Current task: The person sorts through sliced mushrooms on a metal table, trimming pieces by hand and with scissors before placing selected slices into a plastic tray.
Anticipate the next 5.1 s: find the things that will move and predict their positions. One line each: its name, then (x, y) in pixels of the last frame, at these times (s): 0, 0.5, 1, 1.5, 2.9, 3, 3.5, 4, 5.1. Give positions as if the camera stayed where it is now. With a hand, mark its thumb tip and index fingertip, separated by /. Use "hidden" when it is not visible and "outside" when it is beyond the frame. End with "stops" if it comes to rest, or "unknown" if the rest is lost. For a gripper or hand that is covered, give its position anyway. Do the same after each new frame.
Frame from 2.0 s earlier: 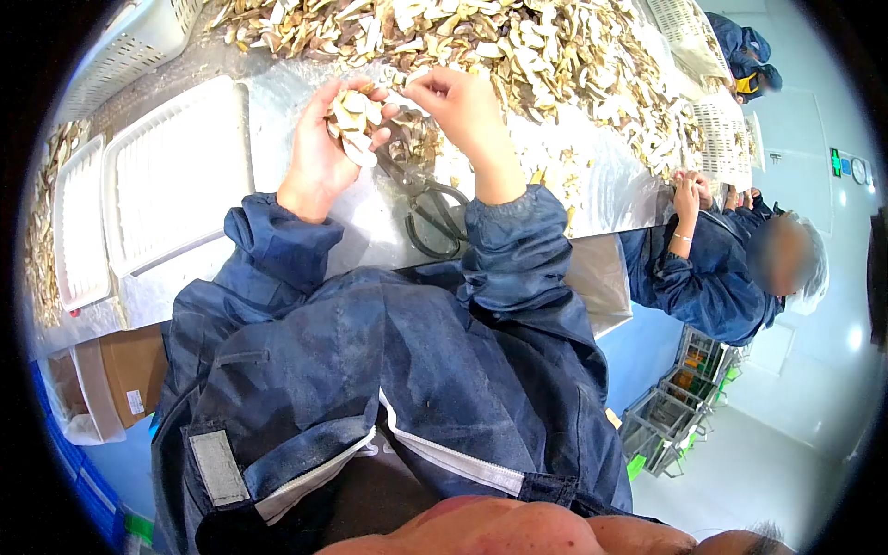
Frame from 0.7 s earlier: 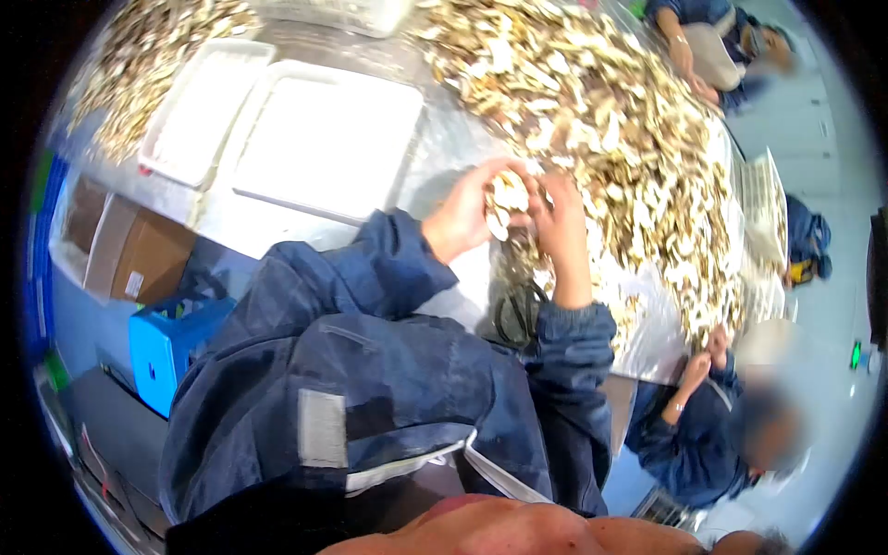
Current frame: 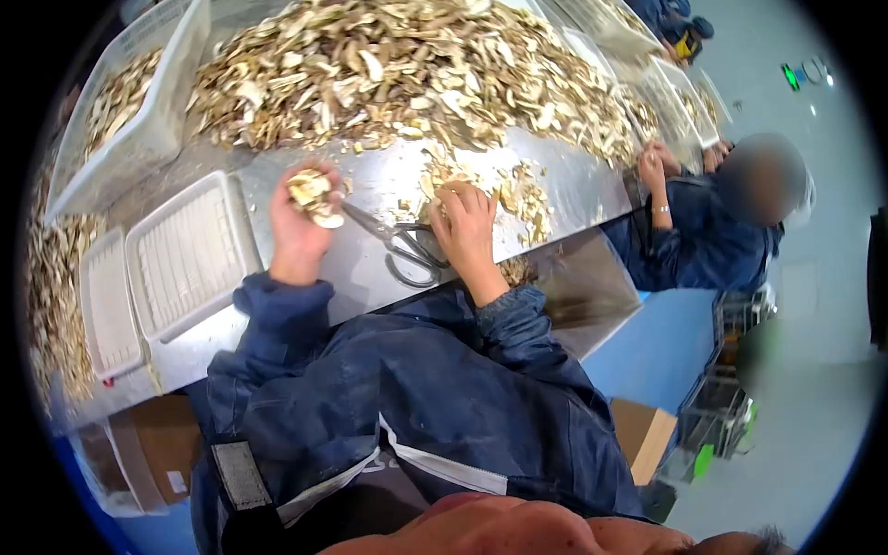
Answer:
handful of dried mushroom slices: (314, 196) (147, 265) (178, 259) stops
handful of small dried mushroom pieces: hidden hidden hidden hidden (366, 176) (364, 179) (371, 180) (348, 194) (351, 204)
bunch of pale mushroom scraps: (447, 176) (444, 173) (538, 198) (523, 192) stops
left hand: (292, 172)/(312, 163) (125, 251)/(129, 236) (217, 198)/(205, 179) (369, 185)/(372, 172) (364, 177)/(373, 178) (362, 178)/(368, 182) (370, 179)/(374, 185) (343, 173)/(359, 173) (344, 173)/(361, 182)
right hand: (435, 209)/(442, 194) (430, 193)/(437, 175) (490, 162)/(492, 156) (430, 155)/(431, 160) (372, 186)/(377, 188) (374, 187)/(378, 189) (379, 190)/(380, 194) (412, 128)/(409, 120) (415, 148)/(423, 138)

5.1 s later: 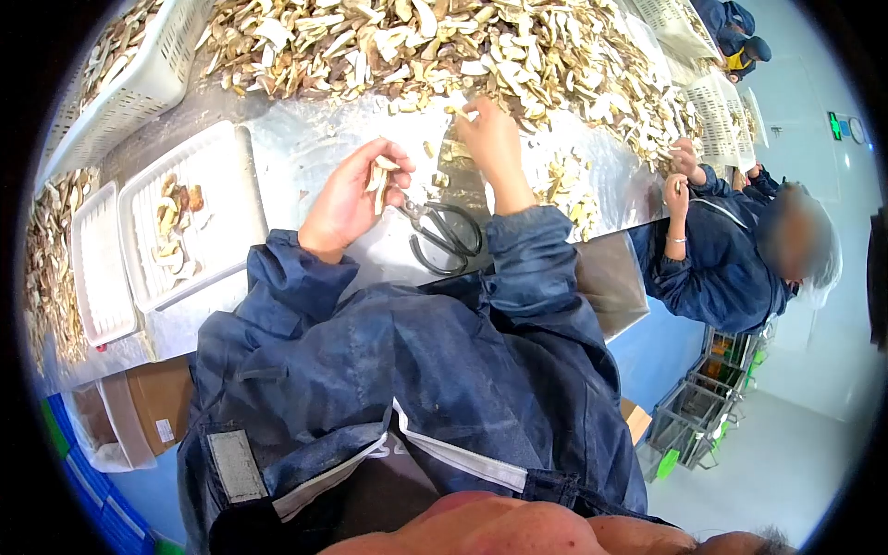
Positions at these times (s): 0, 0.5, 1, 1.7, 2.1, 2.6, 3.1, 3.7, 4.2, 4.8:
handful of small dried mushroom pieces: (382, 179) (384, 181) (380, 179) (377, 176) (372, 172) (378, 174) (372, 175) (378, 179) (375, 176) (365, 162)
left hand: (377, 142)/(396, 155) (378, 142)/(399, 154) (373, 143)/(397, 146) (372, 138)/(397, 138) (361, 134)/(391, 139) (364, 134)/(394, 137) (362, 139)/(386, 138) (385, 146)/(394, 141) (378, 143)/(386, 147) (349, 127)/(375, 124)
right hand: (461, 119)/(471, 108) (456, 127)/(464, 124) (446, 102)/(452, 99) (425, 112)/(429, 111) (415, 100)/(417, 94) (399, 139)/(397, 137) (438, 112)/(442, 111) (401, 147)/(400, 150) (422, 107)/(427, 107) (382, 119)/(383, 109)

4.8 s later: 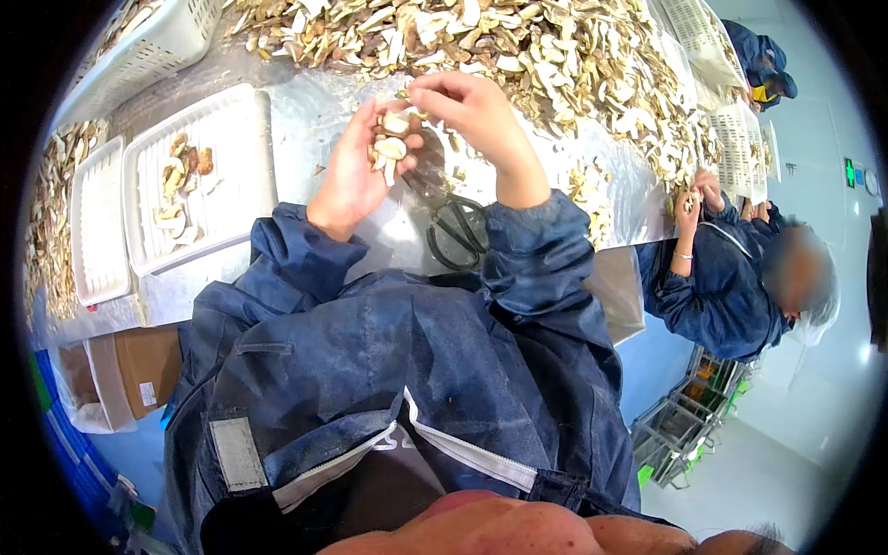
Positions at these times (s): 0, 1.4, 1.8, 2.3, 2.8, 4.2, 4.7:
handful of small dried mushroom pieces: (390, 144) (371, 138) (379, 141) (401, 161) (406, 167) (394, 156) (391, 156)
left hand: (378, 106)/(406, 107) (351, 99)/(382, 98) (368, 105)/(400, 99) (415, 127)/(434, 125) (415, 127)/(442, 126) (400, 121)/(431, 124) (396, 119)/(421, 121)
right hand: (416, 102)/(416, 93) (410, 93)/(415, 87) (456, 100)/(452, 101) (494, 134)/(496, 126) (473, 127)/(479, 128) (492, 128)/(493, 136) (508, 155)/(506, 148)

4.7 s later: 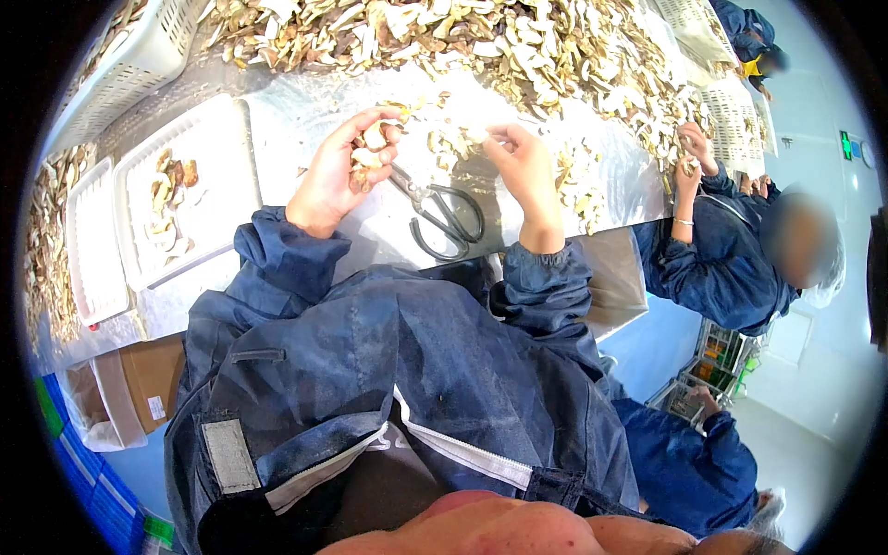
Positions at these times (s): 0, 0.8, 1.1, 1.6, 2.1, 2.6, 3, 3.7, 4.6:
handful of small dried mushroom pieces: (369, 151) (366, 151) (363, 151) (352, 143) (362, 147) (363, 148) (365, 149) (365, 147) (397, 220)
bunch of small mushroom crumbs: (448, 140) (448, 140) (448, 140) (459, 129) (564, 180) (559, 176) hidden hidden hidden
loose clump of dried mushroom slices: hidden hidden hidden hidden hidden (595, 95) (490, 82) (443, 136) (443, 136)
left hand: (371, 115)/(397, 114) (369, 115)/(394, 113) (365, 112)/(389, 111) (347, 104)/(365, 102) (359, 110)/(377, 109) (362, 112)/(380, 110) (364, 113)/(382, 111) (362, 113)/(380, 111) (404, 182)/(419, 183)
right hand: (489, 141)/(488, 134) (467, 151)/(458, 147) (474, 144)/(482, 128) (390, 129)/(392, 111) (573, 145)/(581, 136) (578, 116)/(597, 94) (503, 104)/(529, 72) (464, 156)/(477, 134) (484, 163)/(490, 143)

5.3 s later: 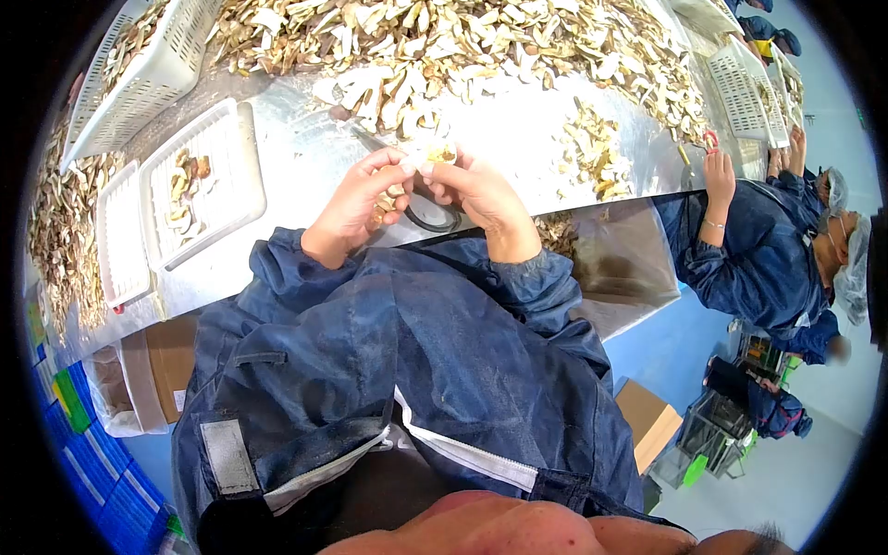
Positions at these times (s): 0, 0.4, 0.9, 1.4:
handful of small dried mushroom pieces: (387, 200) (385, 202) (224, 172) hidden
left hand: (409, 166)/(411, 168) (413, 167)/(412, 172) (218, 137)/(222, 138) (182, 153)/(170, 141)
right hand: (425, 163)/(423, 161) (422, 168)/(417, 165) (507, 133)/(523, 124) (460, 139)/(471, 126)

